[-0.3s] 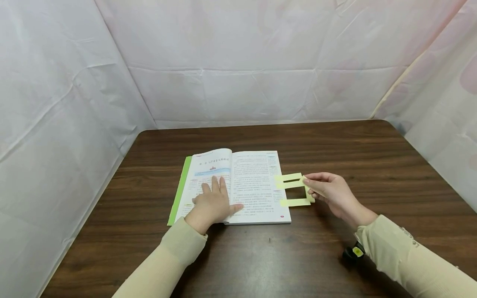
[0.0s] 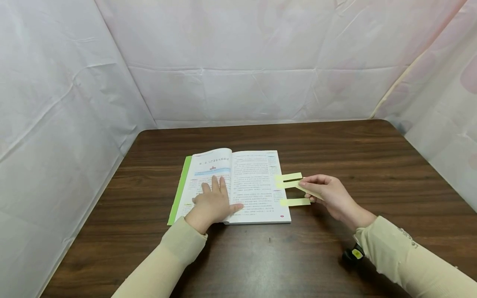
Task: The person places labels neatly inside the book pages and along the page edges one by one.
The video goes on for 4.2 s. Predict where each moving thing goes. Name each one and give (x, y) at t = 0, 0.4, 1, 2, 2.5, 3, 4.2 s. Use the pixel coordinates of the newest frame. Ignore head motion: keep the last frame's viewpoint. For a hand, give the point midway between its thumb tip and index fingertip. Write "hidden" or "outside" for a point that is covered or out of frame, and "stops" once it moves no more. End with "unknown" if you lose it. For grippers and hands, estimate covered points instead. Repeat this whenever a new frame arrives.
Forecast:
yellow sticky label: (309, 191) (302, 200) (296, 210) stops
right hand: (300, 185) (292, 198) (286, 210) (284, 212) (285, 212) (285, 212) (288, 219)

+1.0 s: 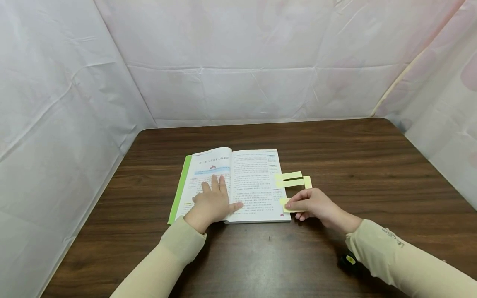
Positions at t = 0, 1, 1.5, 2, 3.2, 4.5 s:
left hand: (230, 192) (230, 192) (230, 191) (229, 191) (220, 190) (220, 191)
right hand: (286, 209) (284, 210) (285, 211) (284, 211) (287, 218) (284, 221)

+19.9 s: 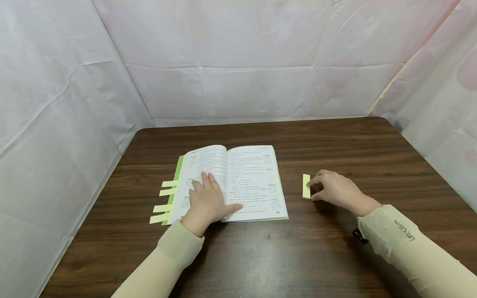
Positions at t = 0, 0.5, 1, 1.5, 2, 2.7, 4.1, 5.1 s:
right hand: (309, 194) (308, 194) (307, 192) (309, 193) (310, 191) (306, 179) stops

